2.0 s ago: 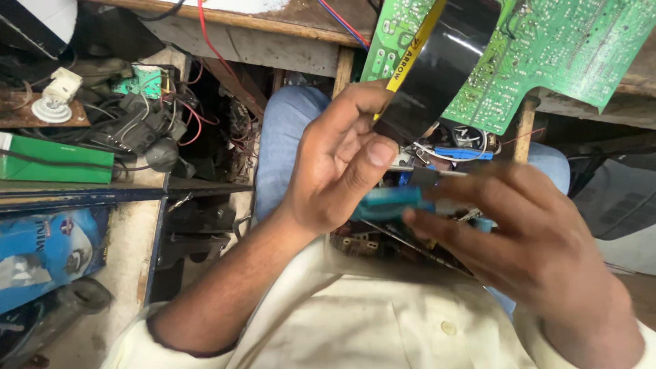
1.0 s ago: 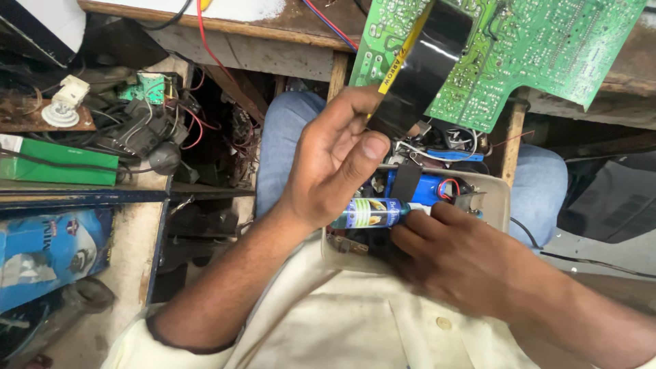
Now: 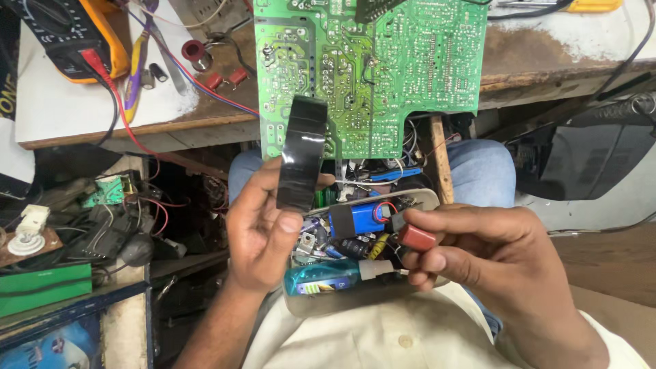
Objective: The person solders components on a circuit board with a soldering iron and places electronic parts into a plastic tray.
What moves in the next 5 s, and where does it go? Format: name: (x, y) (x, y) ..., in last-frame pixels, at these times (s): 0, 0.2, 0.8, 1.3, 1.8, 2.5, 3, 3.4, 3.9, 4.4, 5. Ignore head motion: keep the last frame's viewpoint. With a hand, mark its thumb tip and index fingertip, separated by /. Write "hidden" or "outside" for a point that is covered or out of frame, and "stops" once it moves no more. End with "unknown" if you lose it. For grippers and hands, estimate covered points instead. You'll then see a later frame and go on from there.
black tape roll with yellow core: (302, 154) (302, 153) (298, 154) (297, 154) (298, 153) (309, 152) (312, 132) (311, 133) (309, 129) (308, 119) (319, 122)
teal spray bottle: (333, 278) (333, 278) (333, 278) (333, 278) (333, 278) (333, 278) (333, 278) (318, 258) (326, 260) (320, 220) hidden
red film capacitor: (418, 239) (424, 243) (435, 225) (432, 227) (426, 227) hidden hidden hidden hidden hidden hidden
left hand: (293, 215)/(300, 175) (294, 215)/(304, 180) (294, 214)/(302, 175) (293, 216)/(303, 176) (293, 214)/(301, 175) (295, 212)/(297, 177) (295, 204)/(303, 172) (294, 207)/(302, 172) (292, 199)/(300, 166) (293, 197)/(298, 161) (304, 195)/(311, 167)
right hand: (438, 258)/(419, 218) (441, 268)/(414, 217) (432, 241)/(429, 201) (426, 253)/(431, 194) (419, 250)/(423, 202) (615, 37)/(593, 34) (500, 106)/(505, 94) (370, 253)/(362, 245) (385, 283)/(354, 270) (340, 250)/(341, 230) (345, 290)/(328, 273)

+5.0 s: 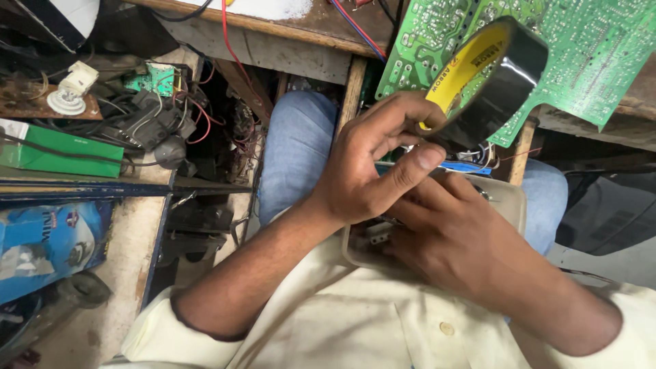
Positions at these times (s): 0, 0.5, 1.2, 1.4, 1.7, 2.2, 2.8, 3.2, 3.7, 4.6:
black tape roll with yellow core: (484, 82) (484, 85) (455, 97) (461, 105) (456, 106) (455, 113) (424, 119) (435, 160) (446, 164) (444, 250)
red film capacitor: hidden hidden (469, 251) (482, 258) (459, 259) (467, 242) (478, 218) (486, 223) hidden hidden
left hand: (433, 155)/(436, 129) (432, 158)/(434, 129) (423, 177)/(433, 145) (426, 184)/(430, 147) (426, 181)/(431, 144) (431, 185)/(436, 145) (436, 200)/(438, 176) (447, 236)/(448, 196) (450, 233)/(447, 194) (362, 5)/outside
right hand: (405, 265)/(389, 243) (374, 256)/(364, 238) (480, 257)/(516, 266) (498, 257)/(577, 249) (464, 265)/(458, 248) (430, 252)/(429, 228) (486, 236)/(485, 197) (494, 243)/(493, 205) (472, 251)/(472, 219) (486, 245)/(484, 218)

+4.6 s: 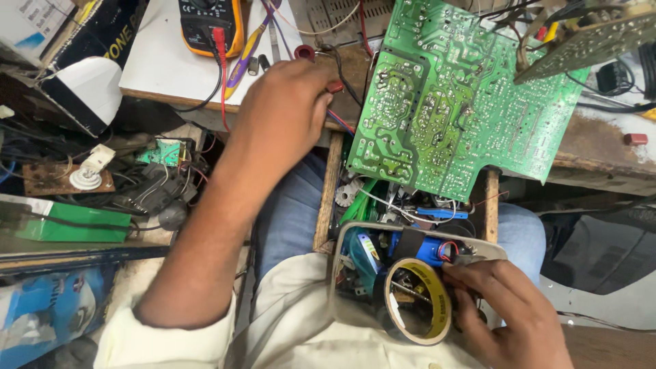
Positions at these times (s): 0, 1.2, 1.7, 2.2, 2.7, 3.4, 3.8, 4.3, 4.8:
black tape roll with yellow core: (414, 301) (414, 301) (414, 301) (414, 301) (414, 301) (414, 301) (414, 301) (457, 271) (446, 275)
red film capacitor: hidden (461, 298) (439, 287) (440, 290) (441, 292) (439, 269) hidden hidden hidden
left hand: (326, 98)/(330, 76) (445, 302)/(447, 292) (427, 294)/(436, 275) (420, 303)/(431, 291) (422, 295)/(433, 285) (424, 261)/(435, 243) (317, 193)/(321, 182) (334, 291)/(333, 281) (343, 278)/(336, 267)
right hand: (460, 294)/(453, 268) (468, 311)/(496, 295) (440, 301)/(458, 286) (435, 305)/(455, 288) (445, 300)/(454, 287) (470, 304)/(479, 264) (477, 297)/(463, 270) (486, 325)/(461, 299) (477, 329)/(451, 298)

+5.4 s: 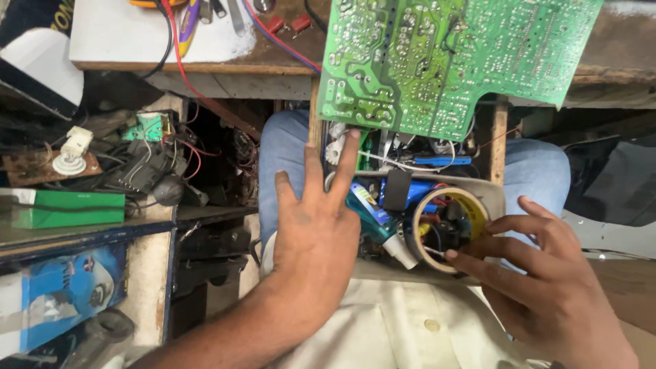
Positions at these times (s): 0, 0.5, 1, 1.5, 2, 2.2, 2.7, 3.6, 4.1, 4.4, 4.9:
black tape roll with yellow core: (449, 229) (453, 234) (466, 214) stops
teal spray bottle: (375, 219) (375, 219) (375, 219) (375, 219) (375, 219) (375, 219) (375, 219) (375, 219) (351, 207) (371, 191) (364, 199)
red film capacitor: hidden hidden (400, 256) (419, 229) (448, 265) (449, 268) (446, 267) (192, 165) hidden hidden hidden
left hand: (336, 232)/(331, 224) (347, 245)/(333, 238) (380, 262)/(381, 248) (416, 273)/(428, 207) (437, 279)/(471, 235) (432, 282)/(471, 242) (431, 280)/(469, 243) (202, 187)/(186, 161) (325, 208)/(330, 195) (344, 218)/(342, 198) (319, 207)/(318, 193)
right hand: (484, 286)/(456, 257) (479, 286)/(460, 260) (429, 288)/(452, 228) (425, 240)/(460, 222) (425, 287)/(455, 285) (425, 292)/(458, 288) (425, 285)/(459, 287) (505, 209)/(514, 187) (372, 267)/(365, 232) (412, 233)/(418, 201) (397, 238)/(417, 205)

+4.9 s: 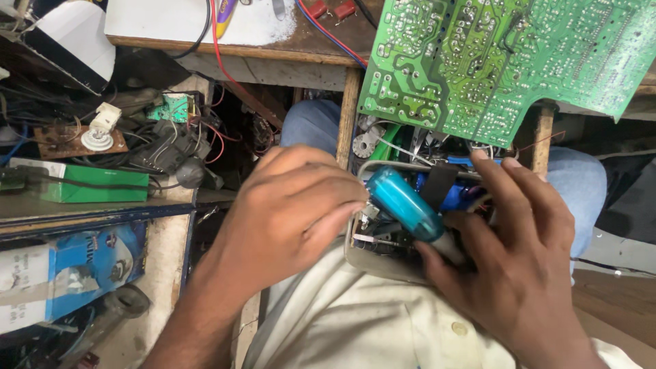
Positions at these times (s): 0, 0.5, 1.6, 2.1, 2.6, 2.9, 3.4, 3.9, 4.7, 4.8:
teal spray bottle: (410, 209) (617, 202) (629, 200) (611, 209) (430, 256) (404, 263) stops
black cylindrical capacitor: hidden hidden hidden (365, 244) (365, 243) (402, 249) (431, 261) (433, 271) (437, 274) (439, 273)
left hand: (356, 212)/(357, 197) (358, 214)/(359, 203) (381, 251)/(374, 258) (372, 258)/(363, 250) (347, 252)/(344, 228) (390, 256)/(379, 234) (412, 285)/(394, 251) (426, 299)/(397, 270) (442, 309)/(451, 244) (437, 304)/(444, 250)
right hand: (429, 248)/(455, 217) (599, 266)/(585, 234) (609, 265)/(582, 230) (598, 265)/(575, 224) (455, 284)/(470, 241) (426, 295)/(458, 240) (446, 274)/(443, 238) (452, 274)/(443, 237) (454, 271)/(442, 247) (467, 269)/(442, 246)

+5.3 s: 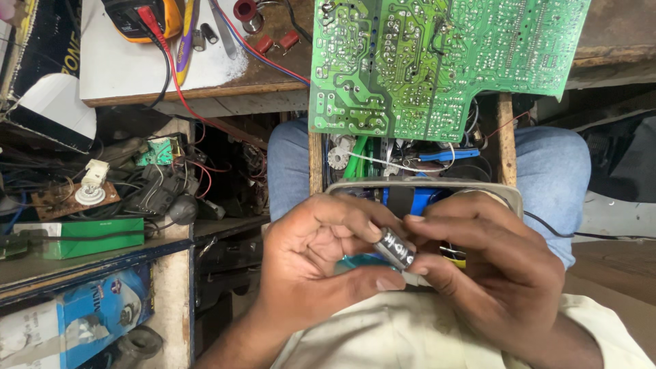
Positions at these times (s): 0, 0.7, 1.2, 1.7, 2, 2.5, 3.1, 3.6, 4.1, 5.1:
black cylindrical capacitor: (395, 249) (397, 257) (399, 262) (399, 263) (399, 264) (401, 264) (403, 263) (380, 247) (319, 216) hidden
left hand: (386, 279)/(367, 234) (387, 281)/(371, 249) (389, 286)/(375, 251) (388, 288)/(374, 255) (388, 288)/(374, 255) (389, 289)/(381, 252) (391, 290)/(382, 249) (367, 263)/(354, 237) (306, 233)/(303, 201) (374, 234)/(362, 240)
right hand: (413, 263)/(422, 221) (414, 266)/(427, 234) (417, 274)/(431, 240) (417, 278)/(430, 241) (418, 278)/(431, 241) (419, 281)/(434, 242) (421, 282)/(433, 241) (450, 277)/(464, 238) (518, 219)/(532, 211) (517, 221)/(525, 213)

